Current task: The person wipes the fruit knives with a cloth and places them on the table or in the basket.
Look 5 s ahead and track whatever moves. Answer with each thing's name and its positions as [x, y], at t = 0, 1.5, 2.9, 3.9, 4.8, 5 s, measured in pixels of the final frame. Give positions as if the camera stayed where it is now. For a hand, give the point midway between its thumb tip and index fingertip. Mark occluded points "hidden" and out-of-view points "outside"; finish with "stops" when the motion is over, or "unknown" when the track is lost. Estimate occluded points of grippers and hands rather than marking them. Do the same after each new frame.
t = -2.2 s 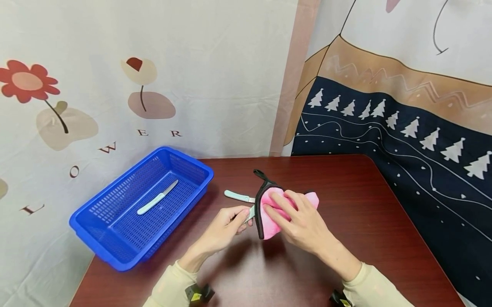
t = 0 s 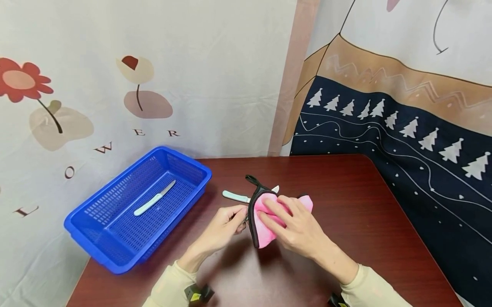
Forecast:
pink cloth with black trim: [271, 215] [296, 193] [270, 215] [285, 200] [308, 195] [309, 196]
fruit knife with mint handle: [248, 216] [251, 216] [246, 216] [247, 214] [197, 191] [182, 187]
left hand: [243, 218] [239, 227] [242, 217] [234, 224] [183, 203] [170, 197]
right hand: [259, 218] [284, 199] [258, 218] [273, 204] [296, 200] [298, 201]

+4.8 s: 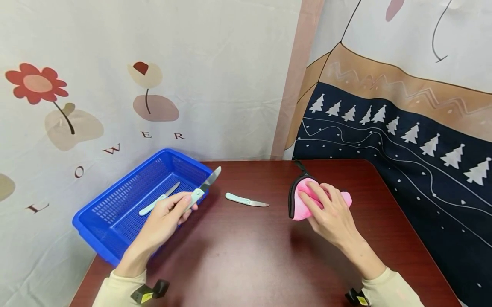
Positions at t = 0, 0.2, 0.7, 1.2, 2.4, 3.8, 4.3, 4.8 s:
pink cloth with black trim: [309, 197] [310, 198] [314, 197] [318, 199] [319, 200] [325, 203] stops
fruit knife with mint handle: [201, 191] [187, 187] [162, 177] [149, 176] [163, 206] stops
left hand: [187, 202] [174, 196] [150, 184] [138, 180] [152, 174] [248, 187] [251, 200] [243, 200]
right hand: [297, 202] [299, 203] [306, 202] [310, 200] [310, 200] [317, 204] stops

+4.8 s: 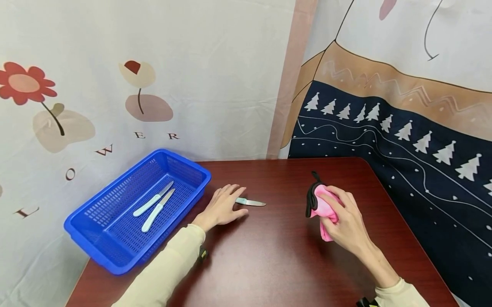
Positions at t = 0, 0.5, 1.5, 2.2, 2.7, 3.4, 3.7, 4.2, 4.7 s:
pink cloth with black trim: [322, 203] [322, 203] [319, 203] [299, 201] [280, 203] [274, 207] [281, 201] [292, 194] [302, 188]
fruit knife with mint handle: [244, 201] [243, 202] [240, 206] [242, 202] [248, 202] [250, 206] stops
left hand: [239, 200] [234, 205] [226, 210] [229, 208] [239, 205] [245, 207] stops
right hand: [315, 205] [315, 205] [312, 205] [291, 204] [271, 209] [263, 210] [271, 206] [281, 200] [292, 194]

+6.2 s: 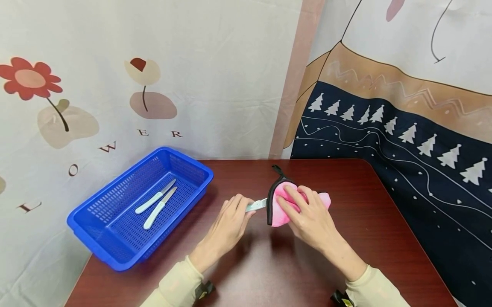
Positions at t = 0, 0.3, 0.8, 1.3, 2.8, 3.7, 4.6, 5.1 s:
pink cloth with black trim: [286, 202] [294, 197] [305, 190] [277, 209] [302, 190] [273, 213] [286, 203] [301, 192]
right hand: [276, 206] [283, 202] [294, 195] [266, 211] [291, 194] [263, 214] [275, 205] [291, 195]

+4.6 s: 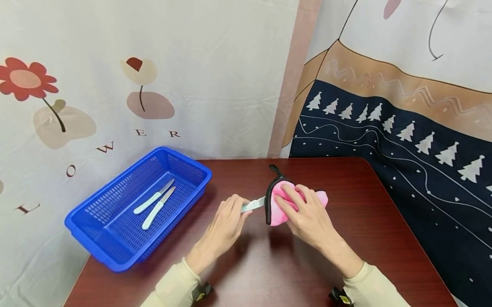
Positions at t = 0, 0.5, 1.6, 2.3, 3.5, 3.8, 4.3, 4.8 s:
pink cloth with black trim: [284, 202] [299, 191] [273, 210] [287, 200] [278, 208] [270, 213] [279, 206] [287, 200]
right hand: [273, 204] [289, 195] [262, 211] [276, 203] [267, 208] [260, 214] [268, 208] [275, 204]

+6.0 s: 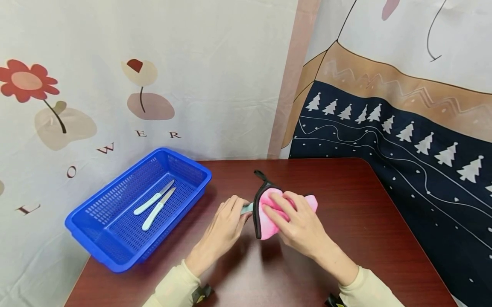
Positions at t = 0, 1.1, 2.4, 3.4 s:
pink cloth with black trim: [274, 211] [285, 202] [302, 191] [268, 214]
right hand: [263, 213] [273, 205] [293, 195] [257, 214]

